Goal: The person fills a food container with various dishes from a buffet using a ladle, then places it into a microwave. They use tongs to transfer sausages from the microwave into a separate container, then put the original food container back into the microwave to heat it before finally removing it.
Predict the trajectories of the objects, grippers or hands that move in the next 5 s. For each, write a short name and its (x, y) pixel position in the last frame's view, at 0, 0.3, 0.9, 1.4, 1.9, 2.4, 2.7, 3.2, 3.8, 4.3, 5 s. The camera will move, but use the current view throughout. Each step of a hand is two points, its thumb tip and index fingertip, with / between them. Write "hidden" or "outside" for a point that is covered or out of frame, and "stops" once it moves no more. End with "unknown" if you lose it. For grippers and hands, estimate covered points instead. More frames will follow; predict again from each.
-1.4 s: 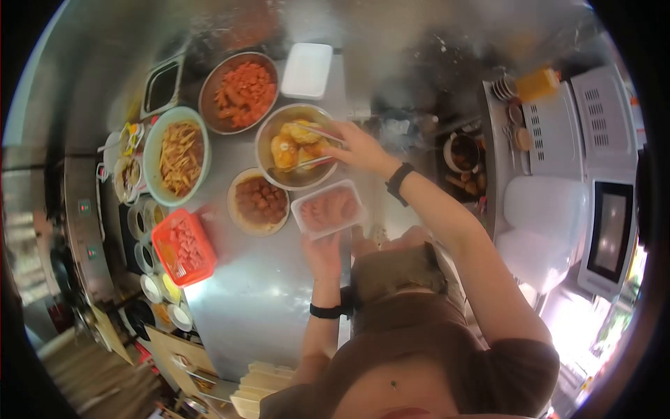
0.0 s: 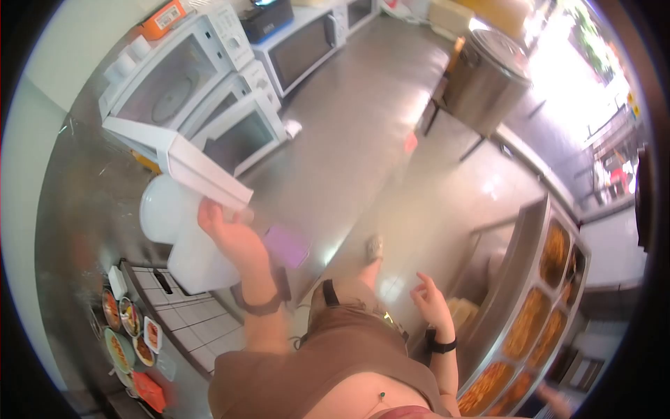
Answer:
white Midea microwave door: (178, 159) (183, 148) (189, 78) (175, 77) (183, 76) stops
small white microwave door: (239, 141) (239, 141) (239, 141) (239, 141) (239, 141) (221, 131) (218, 131) (227, 128) stops
wide microwave door with handle: (304, 50) (304, 50) (304, 50) (304, 50) (304, 50) (304, 50) (304, 50) (304, 50) (317, 55) (311, 94) (308, 104)
compartment meal tray with rice and dishes: hidden hidden hidden hidden hidden hidden hidden hidden (297, 41) (297, 41) (314, 46)
left hand: (215, 209)/(207, 195) (214, 178)/(216, 168) (233, 69)/(236, 87) (220, 55)/(222, 73) (274, 96)/(258, 86) (266, 101)/(241, 88) (267, 95)/(234, 85) (301, 140)/(264, 137) (353, 111)/(324, 98) (364, 110)/(345, 118) (346, 119)/(341, 129)
right hand: (413, 293)/(419, 276) (418, 195)/(415, 185) (270, 60)/(267, 56) (237, 49)/(237, 45) (297, 123)/(290, 120) (296, 134)/(287, 129) (273, 106)/(279, 103) (315, 55)/(318, 51) (360, 55)/(359, 47) (326, 43)/(322, 48) (331, 52)/(327, 52)

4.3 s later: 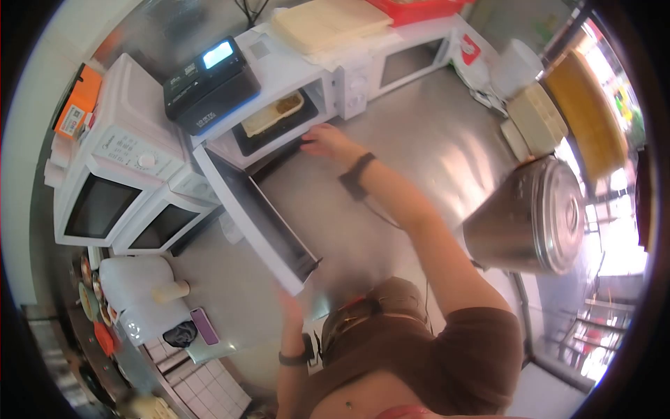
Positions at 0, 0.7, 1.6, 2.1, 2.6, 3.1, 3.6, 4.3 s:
wide microwave door with handle: (254, 218) (249, 227) (284, 136) (276, 134) stops
compartment meal tray with rice and dishes: (273, 113) (295, 127) (430, 207) (348, 217) (348, 217) (343, 219) (296, 251) (266, 264)
paper receipt: (230, 228) (230, 228) (230, 228) (230, 228) (230, 228) (243, 246) (276, 267) (278, 303)
left hand: (290, 287)/(277, 271) (253, 307)/(262, 289) (321, 178)/(323, 165) (247, 263)/(246, 256) (233, 236)/(218, 245) (255, 268)/(244, 257) (301, 298)/(286, 279) (264, 323)/(257, 314)
right hand: (311, 132)/(309, 129) (317, 143)/(314, 136) (468, 201)/(470, 205) (382, 165)/(383, 165) (357, 105)/(362, 101) (399, 237)/(391, 214) (376, 253)/(373, 244) (392, 162)/(389, 137)

